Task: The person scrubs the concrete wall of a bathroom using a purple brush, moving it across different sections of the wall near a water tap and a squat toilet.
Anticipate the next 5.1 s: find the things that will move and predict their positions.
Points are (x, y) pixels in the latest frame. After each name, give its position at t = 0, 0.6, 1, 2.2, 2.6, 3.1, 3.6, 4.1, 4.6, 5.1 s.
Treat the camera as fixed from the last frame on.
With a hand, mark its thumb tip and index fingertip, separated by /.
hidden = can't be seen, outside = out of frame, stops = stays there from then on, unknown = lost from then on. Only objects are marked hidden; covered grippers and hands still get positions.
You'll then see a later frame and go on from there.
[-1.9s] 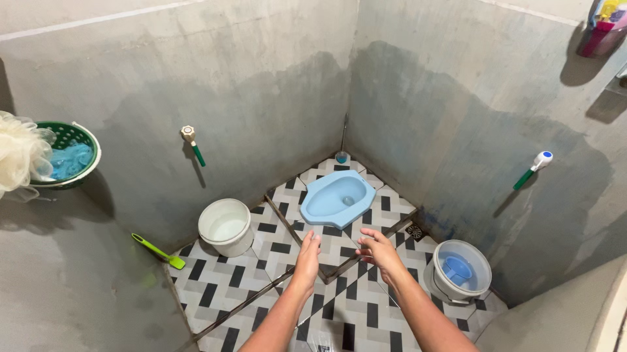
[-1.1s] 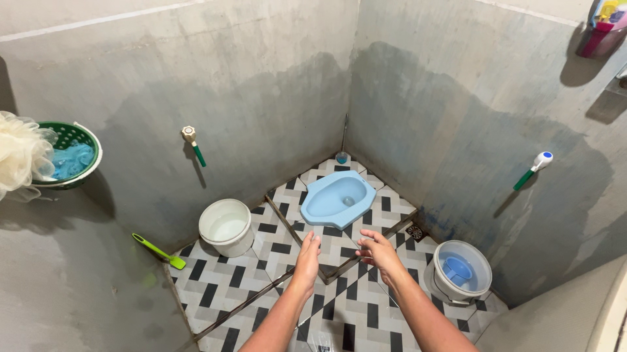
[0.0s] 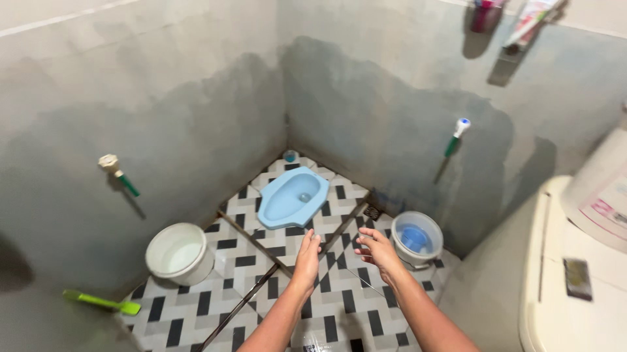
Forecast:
purple scrub brush: hidden outside outside outside outside outside (447, 184) (291, 199) (257, 186) (244, 156)
left hand: (318, 237)/(313, 230) (415, 257)/(405, 246) (508, 262)/(493, 250) (612, 220)/(593, 210) (608, 218)/(587, 207) (598, 218)/(580, 206) (434, 218)/(444, 216) (303, 218)/(307, 216) (275, 207)/(282, 209) (247, 185)/(238, 190)
right hand: (362, 239)/(360, 231) (458, 269)/(454, 258) (544, 278)/(539, 267) outside outside outside (459, 230)/(453, 207) (321, 239)/(311, 216) (280, 206)/(278, 200) (273, 169)/(268, 169)

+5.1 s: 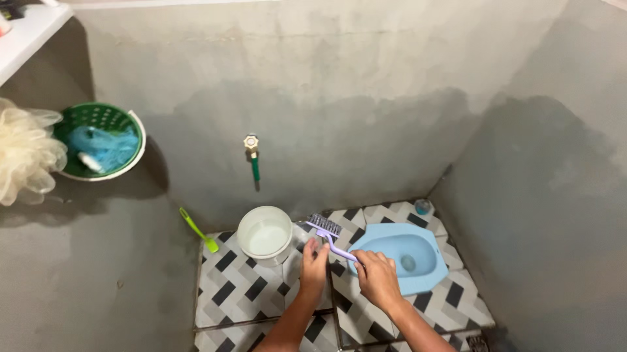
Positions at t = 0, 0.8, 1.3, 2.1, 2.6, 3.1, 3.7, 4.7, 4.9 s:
purple scrub brush: (331, 241) (263, 210) (234, 175) (227, 157) (216, 168) (198, 153) (201, 169) (243, 205) (251, 207)
left hand: (323, 246)/(313, 238) (252, 204)/(263, 211) (227, 185)/(218, 183) (216, 164)/(206, 164) (205, 183)/(195, 185) (211, 191)/(202, 192) (209, 203)/(200, 205) (228, 220)/(220, 219) (228, 222)/(220, 221)
right hand: (356, 264)/(352, 257) (290, 220)/(284, 213) (249, 181)/(245, 172) (240, 158)/(237, 156) (228, 170)/(220, 165) (211, 157)/(205, 150) (212, 172)/(206, 166) (256, 204)/(248, 201) (260, 207)/(257, 202)

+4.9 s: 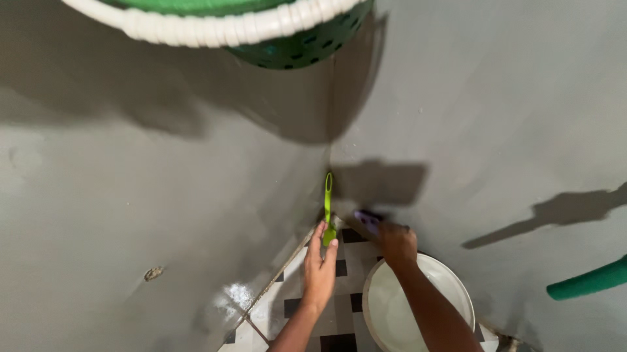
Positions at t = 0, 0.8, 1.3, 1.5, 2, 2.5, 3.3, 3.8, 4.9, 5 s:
purple scrub brush: (372, 224) (353, 212) (354, 216) (370, 228) (386, 204) (419, 205) (466, 227) (449, 200) (534, 57) outside
left hand: (333, 242)/(321, 221) (323, 236)/(314, 220) (331, 240)/(321, 224) (338, 241)/(328, 226) (356, 243)/(346, 225) (383, 255)/(371, 235) (424, 272)/(411, 248) (420, 265)/(402, 237) (495, 218)/(460, 175) (534, 208)/(488, 167)
right hand: (383, 237)/(385, 226) (367, 221)/(365, 214) (363, 225)/(366, 226) (373, 231)/(379, 233) (408, 227)/(404, 213) (439, 232)/(438, 218) (491, 268)/(491, 245) (464, 239)/(468, 223) (563, 146)/(580, 89) outside

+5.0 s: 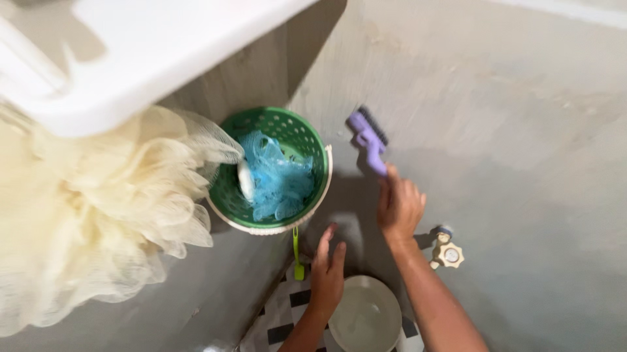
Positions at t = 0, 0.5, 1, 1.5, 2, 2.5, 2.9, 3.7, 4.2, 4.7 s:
purple scrub brush: (373, 147) (396, 170) (421, 208) (476, 196) (571, 194) (526, 241) (550, 271) (593, 279) outside outside
left hand: (342, 244)/(334, 227) (370, 248)/(362, 223) (400, 239)/(386, 216) (429, 238)/(413, 215) (473, 228)/(451, 199) (482, 252)/(459, 221) (494, 294)/(467, 257) outside/(488, 340) outside outside/(544, 329)
right hand: (382, 184)/(386, 166) (417, 197)/(418, 177) (439, 230)/(438, 208) (501, 236)/(505, 215) (606, 242)/(611, 220) (562, 275)/(558, 256) (584, 307)/(579, 286) outside outside outside

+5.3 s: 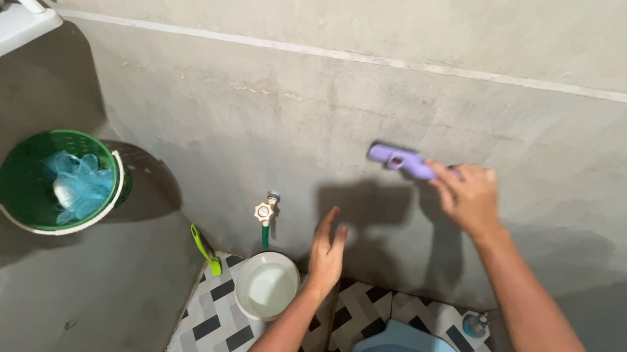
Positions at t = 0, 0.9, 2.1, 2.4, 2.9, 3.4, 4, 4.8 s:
purple scrub brush: (406, 161) (362, 190) (319, 208) (311, 230) (298, 223) (305, 241) (306, 247) (336, 263)
left hand: (343, 228)/(334, 208) (333, 247)/(326, 228) (302, 257)/(296, 245) (295, 258)/(290, 247) (296, 256)/(291, 246) (291, 264)/(286, 255) (292, 264)/(287, 255) (297, 266)/(293, 258)
right hand: (433, 183)/(430, 165) (380, 211)/(379, 196) (332, 224)/(332, 215) (323, 243)/(323, 236) (310, 236)/(308, 228) (314, 249)/(313, 243) (313, 254)/(313, 247) (344, 267)/(341, 261)

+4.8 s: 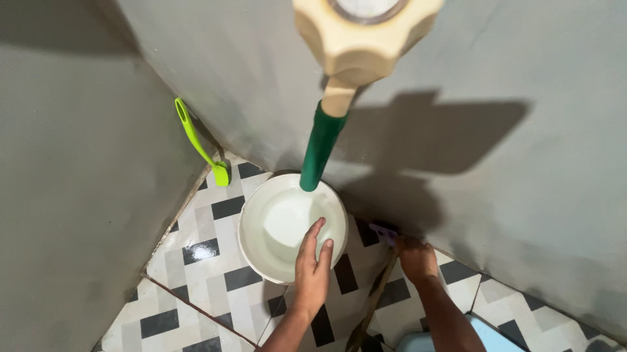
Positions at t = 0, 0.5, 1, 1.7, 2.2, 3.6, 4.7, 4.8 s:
purple scrub brush: (389, 236) (397, 229) (430, 228) (548, 203) outside hidden hidden hidden
left hand: (328, 241)/(320, 219) (356, 242)/(347, 217) (391, 252)/(378, 222) (518, 314)/(486, 246) unknown
right hand: (402, 246)/(400, 236) (415, 249)/(411, 238) (453, 258)/(455, 244) (606, 257)/(604, 225) outside unknown

